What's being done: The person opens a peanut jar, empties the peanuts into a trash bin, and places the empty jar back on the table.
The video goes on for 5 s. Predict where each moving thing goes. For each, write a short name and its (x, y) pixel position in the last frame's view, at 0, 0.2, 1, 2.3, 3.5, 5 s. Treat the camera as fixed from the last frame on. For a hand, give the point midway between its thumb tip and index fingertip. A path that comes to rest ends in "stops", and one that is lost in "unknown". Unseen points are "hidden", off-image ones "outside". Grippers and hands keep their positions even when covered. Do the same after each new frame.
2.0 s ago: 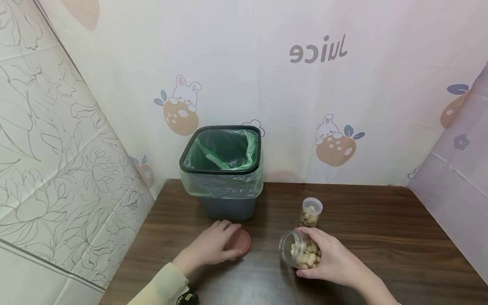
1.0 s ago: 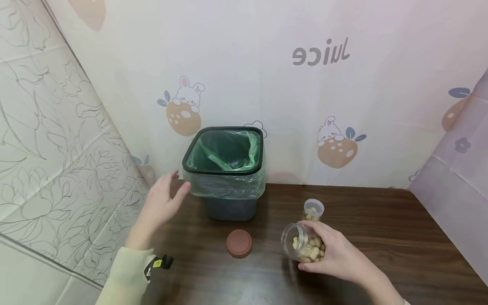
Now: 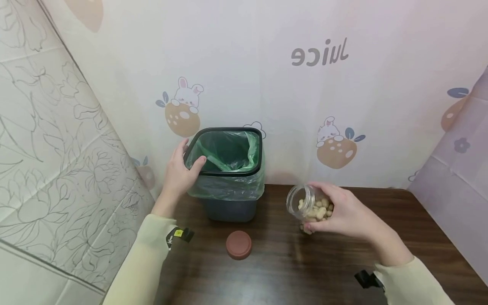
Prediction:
large clear plastic jar: (310, 204) (310, 189) (295, 145) (264, 136) (253, 134) (241, 138)
right hand: (314, 207) (314, 191) (299, 146) (270, 134) (260, 130) (245, 133)

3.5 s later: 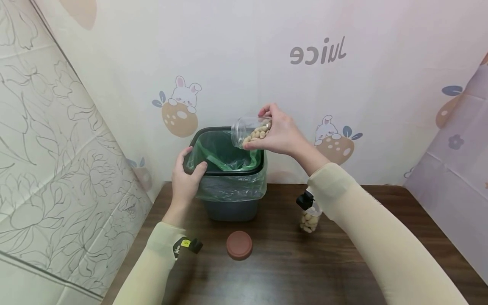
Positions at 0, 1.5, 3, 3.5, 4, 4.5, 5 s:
large clear plastic jar: (252, 133) (241, 138) (236, 144) stops
right hand: (260, 130) (245, 133) (241, 140) (237, 138) stops

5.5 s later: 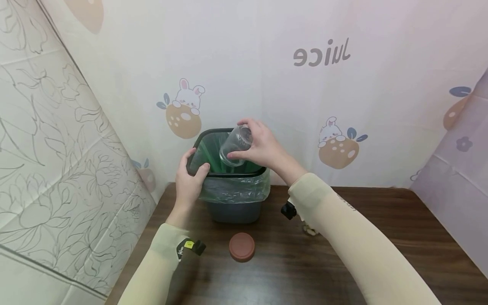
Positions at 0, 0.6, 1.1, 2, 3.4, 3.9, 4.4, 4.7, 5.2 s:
large clear plastic jar: (236, 146) (234, 147) (251, 136) (306, 164) (298, 216) (296, 225) (292, 230) (288, 233) (285, 238)
right hand: (240, 139) (242, 140) (265, 129) (319, 162) (306, 216) (303, 224) (297, 228) (294, 232) (291, 238)

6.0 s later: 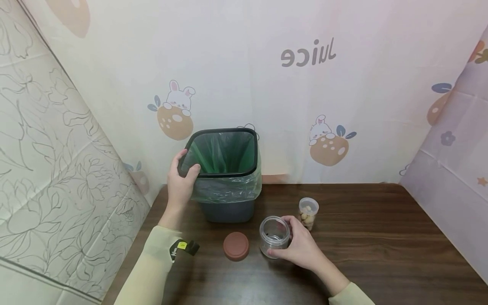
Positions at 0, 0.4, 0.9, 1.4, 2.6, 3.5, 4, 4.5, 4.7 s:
right hand: (281, 238) (281, 238) (279, 238) (279, 238) (318, 203) (312, 213) (311, 214) (316, 211) (316, 212)

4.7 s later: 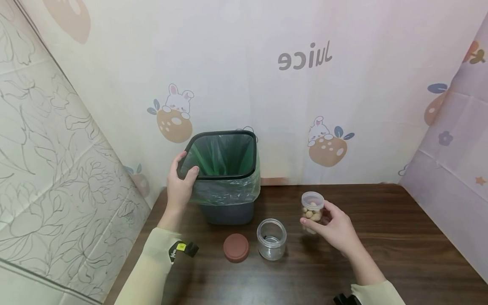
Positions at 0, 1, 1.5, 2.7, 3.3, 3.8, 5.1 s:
small peanut jar with translucent lid: (311, 211) (305, 222) (301, 226) (292, 247) stops
left hand: (197, 159) (190, 159) (189, 173) (277, 243) (283, 251) (281, 251) (277, 246)
right hand: (315, 213) (309, 226) (305, 230) (293, 251) (292, 255) (291, 254) (290, 251)

